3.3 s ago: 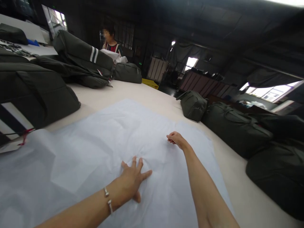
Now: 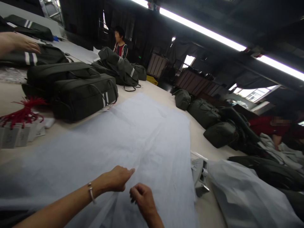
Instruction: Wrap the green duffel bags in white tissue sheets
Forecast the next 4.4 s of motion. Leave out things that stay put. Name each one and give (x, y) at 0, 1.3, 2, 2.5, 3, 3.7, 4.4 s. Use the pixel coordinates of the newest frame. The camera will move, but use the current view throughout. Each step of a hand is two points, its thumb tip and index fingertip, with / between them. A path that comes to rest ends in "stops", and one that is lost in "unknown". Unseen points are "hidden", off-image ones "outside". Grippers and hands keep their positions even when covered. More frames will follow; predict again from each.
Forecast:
white tissue sheet: (121, 158) (124, 141) (133, 144) (130, 154) (131, 152) (130, 148) (133, 148)
left hand: (120, 184)/(134, 172) (128, 159)/(132, 144) (148, 154)/(150, 149) (147, 158)/(150, 149) (147, 160)/(150, 150) (147, 162)/(150, 148) (151, 150)/(152, 140)
right hand: (129, 195)/(128, 201) (142, 155)/(146, 146) (214, 184)/(213, 187) (210, 184)/(209, 187) unknown

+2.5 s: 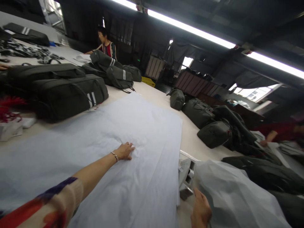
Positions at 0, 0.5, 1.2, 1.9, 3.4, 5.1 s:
white tissue sheet: (112, 155) (113, 152) (114, 148) (118, 149) (81, 162) (94, 165)
left hand: (130, 159)/(134, 150) (130, 161)/(135, 150) (130, 163)/(135, 149) (136, 150)/(138, 140) (66, 187)/(70, 190) outside

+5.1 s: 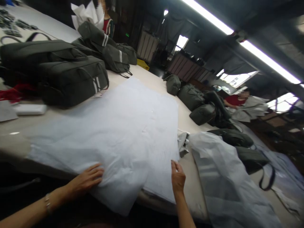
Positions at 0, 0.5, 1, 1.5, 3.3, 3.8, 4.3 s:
white tissue sheet: (119, 139) (130, 140) (133, 141) (136, 142) hidden (123, 138) (132, 135)
left hand: (95, 181)/(102, 185) (95, 177)/(102, 174) unknown
right hand: (172, 163)/(172, 161) (188, 149)/(188, 149) unknown

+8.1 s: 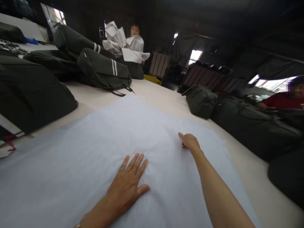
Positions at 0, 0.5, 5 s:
white tissue sheet: (123, 165) (132, 161) hidden
green duffel bag with white stripes: (29, 98) (29, 98) (53, 137)
left hand: (148, 188)/(149, 162) (180, 129)/(177, 126) unknown
right hand: (180, 134)/(183, 137) (177, 141)/(182, 131) unknown

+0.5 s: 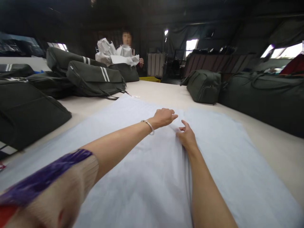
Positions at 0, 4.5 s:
green duffel bag with white stripes: (26, 114) outside

